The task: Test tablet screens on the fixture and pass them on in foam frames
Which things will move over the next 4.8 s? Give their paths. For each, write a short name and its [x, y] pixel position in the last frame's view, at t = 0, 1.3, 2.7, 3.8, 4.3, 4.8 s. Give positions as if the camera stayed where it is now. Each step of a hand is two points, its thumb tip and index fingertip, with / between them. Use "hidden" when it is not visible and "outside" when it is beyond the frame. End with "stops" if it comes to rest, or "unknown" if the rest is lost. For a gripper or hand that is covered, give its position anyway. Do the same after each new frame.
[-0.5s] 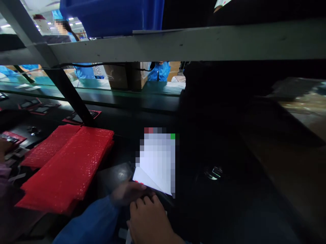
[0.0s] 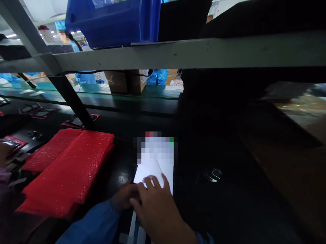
tablet screen with black frame and flex cable: [155, 168] [154, 165] [155, 164] [144, 168] [141, 170] [145, 166]
left hand: [145, 195]/[144, 195] [145, 195]/[151, 184] [147, 197]/[150, 188] [142, 161]/[149, 171] [140, 167]/[149, 172] [142, 159]/[145, 170]
right hand: [132, 195]/[136, 186] [160, 241]/[154, 237] [147, 243]/[146, 234] [150, 175]/[149, 174] [147, 177]/[145, 172] [151, 177]/[145, 176]

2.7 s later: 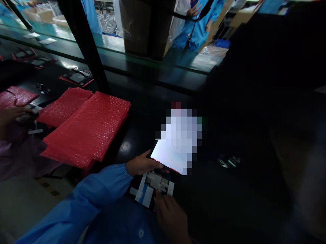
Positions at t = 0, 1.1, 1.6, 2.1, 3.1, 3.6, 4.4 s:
tablet screen with black frame and flex cable: [177, 141] [163, 142] [159, 143] [164, 141] [148, 130] [170, 150] [162, 149]
left hand: [164, 169]/[166, 161] [165, 136]/[168, 146] [160, 141]/[166, 147] [162, 133]/[163, 144] [153, 135]/[160, 137] [158, 131]/[160, 129] [161, 140]/[160, 132]
right hand: [157, 200]/[155, 193] [169, 150]/[167, 149] [167, 152]/[164, 147] [170, 152]/[162, 150] [171, 150]/[170, 144] [188, 145]/[183, 150] unknown

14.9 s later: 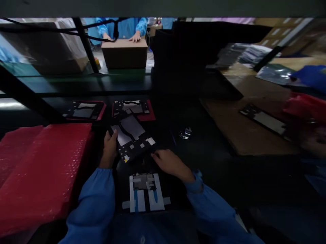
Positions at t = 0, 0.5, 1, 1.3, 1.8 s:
tablet screen with black frame and flex cable: [132, 136] [139, 145] [142, 148] stops
left hand: [118, 130]/[115, 128] [130, 132]/[127, 126] [145, 149]/[143, 154] [145, 157]/[144, 156] [141, 143]/[142, 144]
right hand: [151, 155]/[154, 163] [136, 162]/[139, 163] [143, 142]/[142, 142] [143, 146]/[141, 145] [141, 138]/[146, 142]

